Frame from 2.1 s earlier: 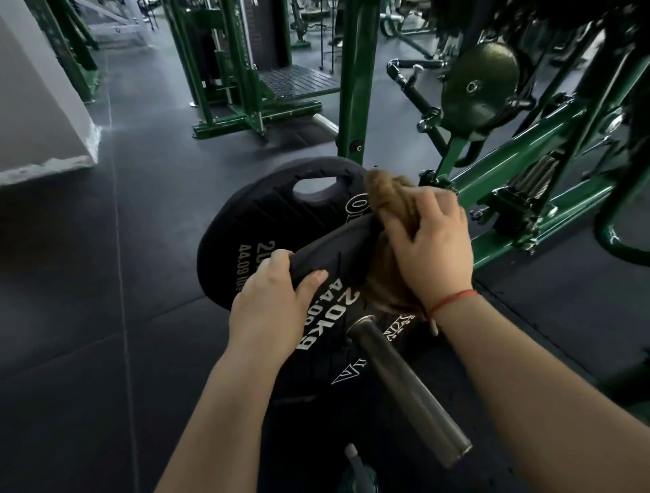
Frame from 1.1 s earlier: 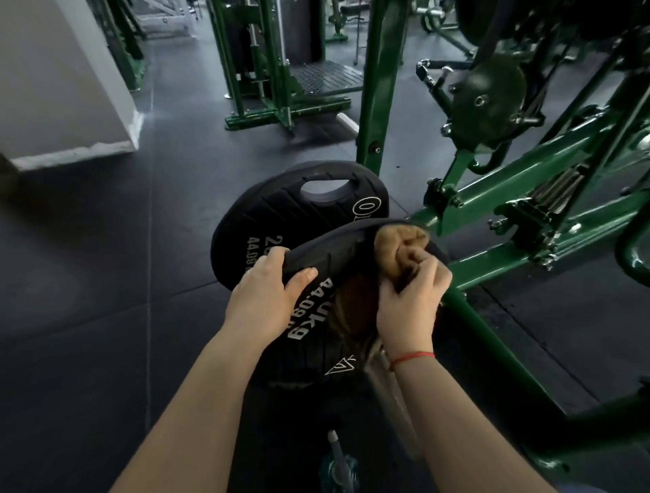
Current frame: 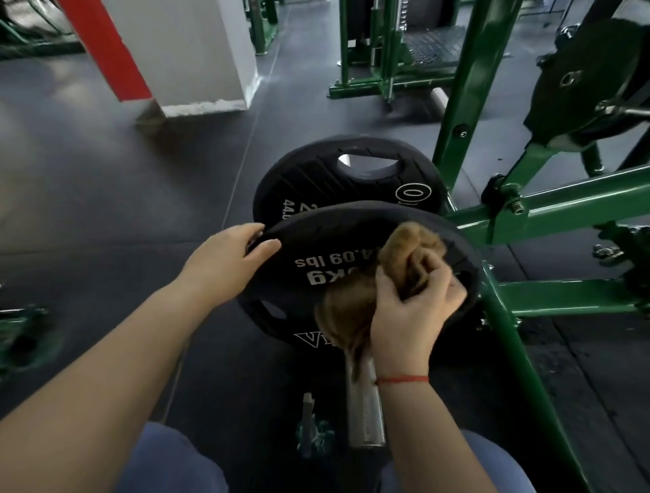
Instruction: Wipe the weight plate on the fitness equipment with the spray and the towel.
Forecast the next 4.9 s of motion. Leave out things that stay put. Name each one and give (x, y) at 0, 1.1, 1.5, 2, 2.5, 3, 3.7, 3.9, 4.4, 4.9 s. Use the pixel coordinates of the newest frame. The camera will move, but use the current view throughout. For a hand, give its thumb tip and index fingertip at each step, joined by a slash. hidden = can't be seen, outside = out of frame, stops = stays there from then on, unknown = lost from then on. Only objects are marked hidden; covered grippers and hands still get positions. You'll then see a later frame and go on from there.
brown towel: (378, 283) (431, 244) (338, 211) (406, 233) (301, 303) (420, 266) (360, 262) (420, 253) (333, 253) (372, 242)
black 20 kg weight plate: (355, 285) (352, 286) (343, 281) (341, 285) (347, 283) (336, 283) (344, 279) (341, 280) (350, 279) (347, 280)
left hand: (278, 239)/(265, 219) (313, 229)/(293, 231) (284, 237)/(299, 211) (258, 264)/(272, 243) (272, 249)/(271, 229) (284, 240)/(280, 226) (288, 241)/(288, 210) (289, 238)/(288, 211) stops
right hand: (381, 272)/(413, 251) (458, 211)/(479, 206) (321, 234)/(310, 198) (402, 260)/(424, 227) (307, 298)/(344, 295) (437, 249)/(475, 254) (358, 268)/(400, 247) (425, 249)/(474, 247) (313, 277)/(330, 232) (368, 263)/(377, 223)

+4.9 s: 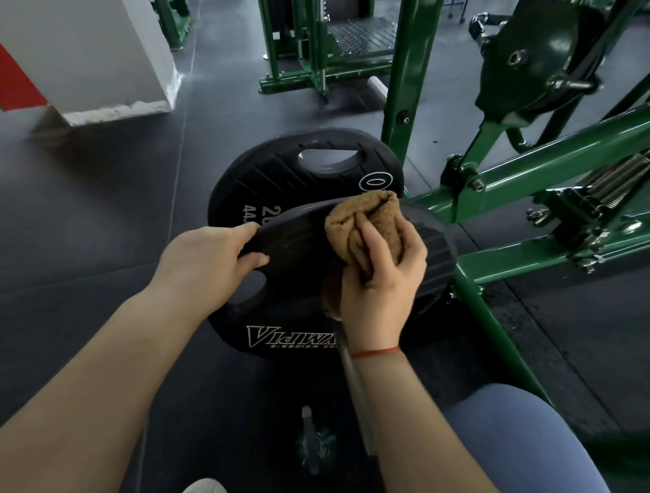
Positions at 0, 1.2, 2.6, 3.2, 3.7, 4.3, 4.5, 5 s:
brown towel: (357, 239) (419, 290) (358, 235) (321, 289) (356, 265) (274, 315) (245, 321) (255, 314)
left hand: (270, 245)/(260, 218) (278, 237)/(268, 216) (256, 261)/(250, 243) (240, 266)/(242, 235) (243, 263)/(243, 229) (238, 262)/(244, 233) (223, 256)/(244, 237) (234, 240)/(256, 247)
right hand: (356, 261)/(360, 219) (442, 274)/(469, 265) (352, 255)/(367, 207) (314, 289)/(345, 275) (336, 277)/(362, 236) (267, 323)/(284, 294) (240, 327)/(247, 281) (250, 331)/(253, 282)

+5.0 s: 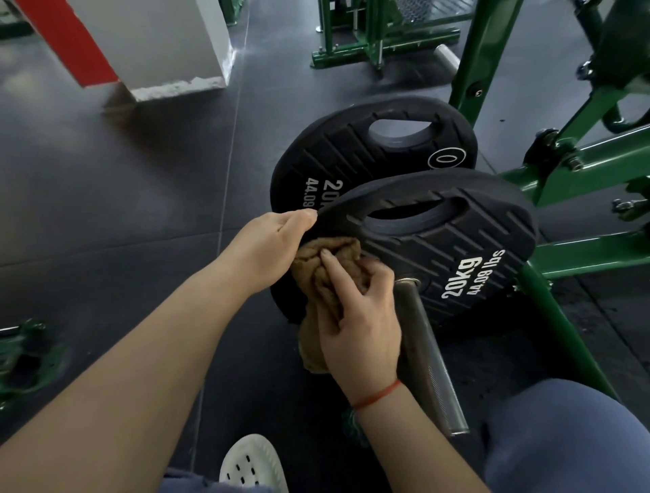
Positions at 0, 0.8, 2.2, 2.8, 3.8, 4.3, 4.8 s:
brown towel: (325, 285) (321, 265) (327, 330) (391, 238) (487, 249) (509, 248) (481, 291)
teal spray bottle: (353, 425) (353, 425) (353, 425) (353, 425) (353, 425) (353, 425) (366, 420)
left hand: (310, 209)/(327, 218) (306, 182)/(325, 209) (297, 192)/(317, 213) (267, 207)/(307, 214) (330, 238)/(322, 212) (347, 392)/(347, 343) (389, 456)/(357, 371)
right hand: (318, 301)/(325, 252) (326, 276)/(330, 242) (347, 315)/(362, 315) (401, 208)/(448, 190) (476, 271)/(519, 228) (494, 272)/(526, 231) (480, 294)/(513, 269)

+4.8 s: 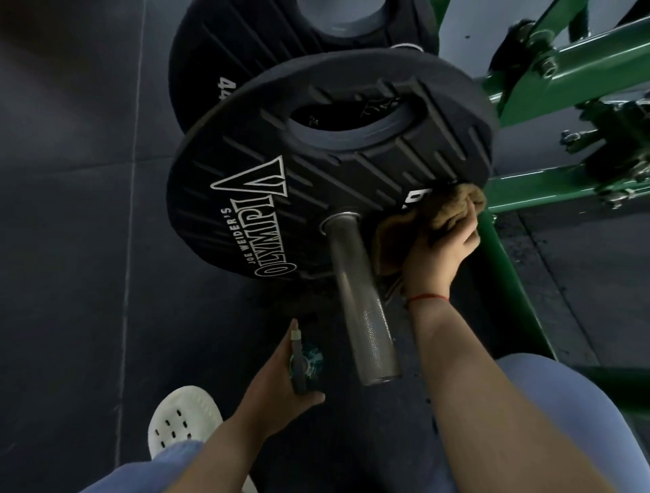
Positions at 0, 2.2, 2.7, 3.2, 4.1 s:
brown towel: (427, 226) hidden (303, 318) (308, 322) (344, 269)
teal spray bottle: (304, 364) (264, 326) (262, 323) (263, 330) (123, 358)
left hand: (325, 397)/(294, 317) (287, 321)/(260, 265) (286, 322)/(265, 264) (282, 323)/(269, 267) (221, 295)/(223, 273)

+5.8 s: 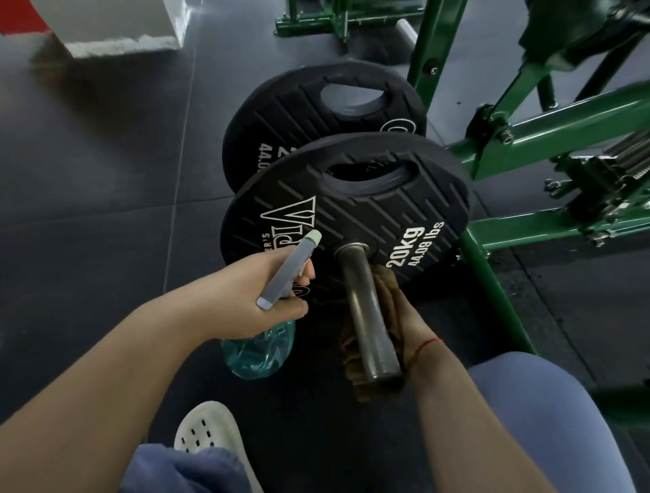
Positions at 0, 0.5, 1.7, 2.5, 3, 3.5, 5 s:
brown towel: (378, 330) (361, 287) (312, 131) (302, 119) (312, 123) (320, 126) (395, 68)
teal spray bottle: (267, 325) (244, 290) (185, 253) (181, 142) (178, 67) (196, 65) (200, 144)
left hand: (312, 304)/(314, 284) (282, 251)/(281, 237) (226, 204)/(218, 199) unknown
right hand: (382, 264)/(352, 307) (334, 315)/(329, 272) (268, 130)/(292, 125) (281, 116)/(306, 122) (281, 117)/(307, 129) (282, 121)/(306, 133) (398, 27)/(438, 77)

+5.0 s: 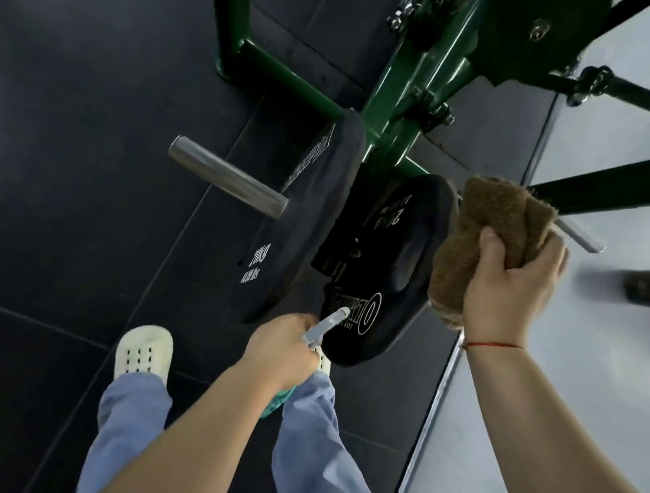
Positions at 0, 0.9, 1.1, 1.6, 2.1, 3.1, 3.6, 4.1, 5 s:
brown towel: (487, 244) (407, 332) (395, 368) (446, 277) (409, 337) (383, 362) (321, 408) (318, 410) (342, 402)
teal spray bottle: (297, 366) (306, 354) (323, 342) (355, 332) (353, 333) (296, 363) (249, 375) (262, 362) (247, 379)
black 20 kg weight plate: (391, 266) (400, 270) (406, 267) (403, 270) (408, 257) (390, 265) stops
left hand: (308, 343)/(311, 347) (321, 325)/(326, 322) (337, 311)/(344, 308) (358, 294)/(364, 296) (351, 296)/(358, 291) (316, 366)/(340, 342) (258, 379)/(286, 367) (267, 372)/(279, 359) (300, 368)/(315, 374)
right hand: (496, 231)/(516, 232) (380, 325)/(430, 321) (372, 351)/(414, 338) (439, 261)/(474, 262) (389, 332)/(422, 316) (372, 342)/(413, 353) (326, 395)/(354, 406) (329, 398)/(351, 406) (359, 387)/(375, 395)

